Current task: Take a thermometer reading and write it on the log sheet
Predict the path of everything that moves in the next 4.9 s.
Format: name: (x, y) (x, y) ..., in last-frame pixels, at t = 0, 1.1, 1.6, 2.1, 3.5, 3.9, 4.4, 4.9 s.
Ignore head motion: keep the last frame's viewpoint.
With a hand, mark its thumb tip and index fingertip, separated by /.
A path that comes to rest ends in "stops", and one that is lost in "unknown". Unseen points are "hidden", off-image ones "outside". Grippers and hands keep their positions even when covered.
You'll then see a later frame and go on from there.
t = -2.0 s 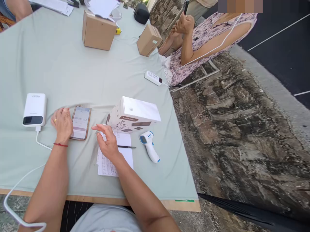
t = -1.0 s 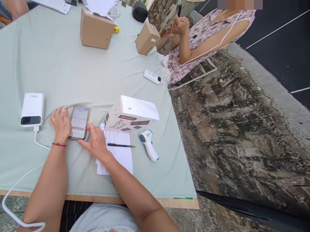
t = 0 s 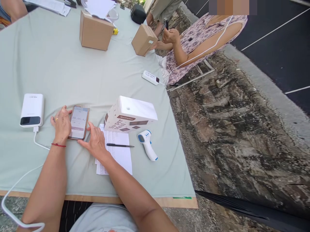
white and blue infrared thermometer: (147, 144) (147, 144) (146, 141) (147, 140) (133, 129) (131, 129) (131, 129) (135, 130)
white Super Meal box: (130, 114) (130, 114) (130, 112) (130, 110) (126, 107) stops
left hand: (62, 109)/(69, 107) (108, 121)/(98, 105) unknown
right hand: (79, 140)/(86, 122) (136, 150)/(135, 144) (143, 145)/(148, 140) (143, 143)/(148, 140) (131, 130)/(126, 129) (129, 129)/(124, 129) (129, 129)/(124, 129) (129, 130)/(126, 131)

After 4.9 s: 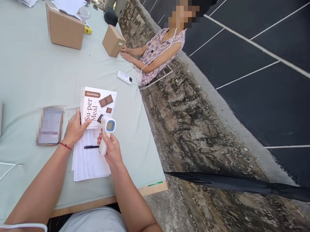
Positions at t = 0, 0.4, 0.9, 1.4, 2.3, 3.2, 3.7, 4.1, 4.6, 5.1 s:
white and blue infrared thermometer: (107, 132) (119, 138) (120, 136) (126, 138) stops
black pen: (95, 147) (95, 147) (95, 147) (97, 144) (113, 141) (112, 141) stops
left hand: (91, 119)/(86, 113) (90, 117)/(85, 109) (90, 123)/(83, 106) (84, 122)/(80, 109) (87, 125)/(81, 107) stops
right hand: (103, 132)/(101, 133) (111, 142)/(109, 140) (115, 139)/(120, 132) (103, 142)/(99, 144) (97, 137)/(97, 138) stops

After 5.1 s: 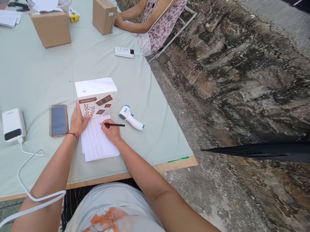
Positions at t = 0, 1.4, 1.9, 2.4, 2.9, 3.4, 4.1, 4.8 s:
white and blue infrared thermometer: (131, 119) (131, 119) (131, 119) (131, 119) (131, 119) (112, 117) (99, 118) (100, 119)
white Super Meal box: (96, 99) (96, 99) (96, 99) (96, 99) (90, 98) stops
black pen: (113, 124) (115, 124) (114, 124) (115, 129) (99, 143) stops
left hand: (91, 115)/(81, 101) (91, 115)/(81, 101) (91, 115)/(81, 101) (91, 115)/(81, 101) (80, 109)/(78, 101) stops
right hand: (102, 125)/(102, 126) (103, 124)/(103, 125) (103, 125)/(103, 125) (107, 121)/(104, 119) (114, 129)/(110, 123) (109, 120)/(108, 122) (94, 117)/(97, 122) (94, 118)/(97, 122)

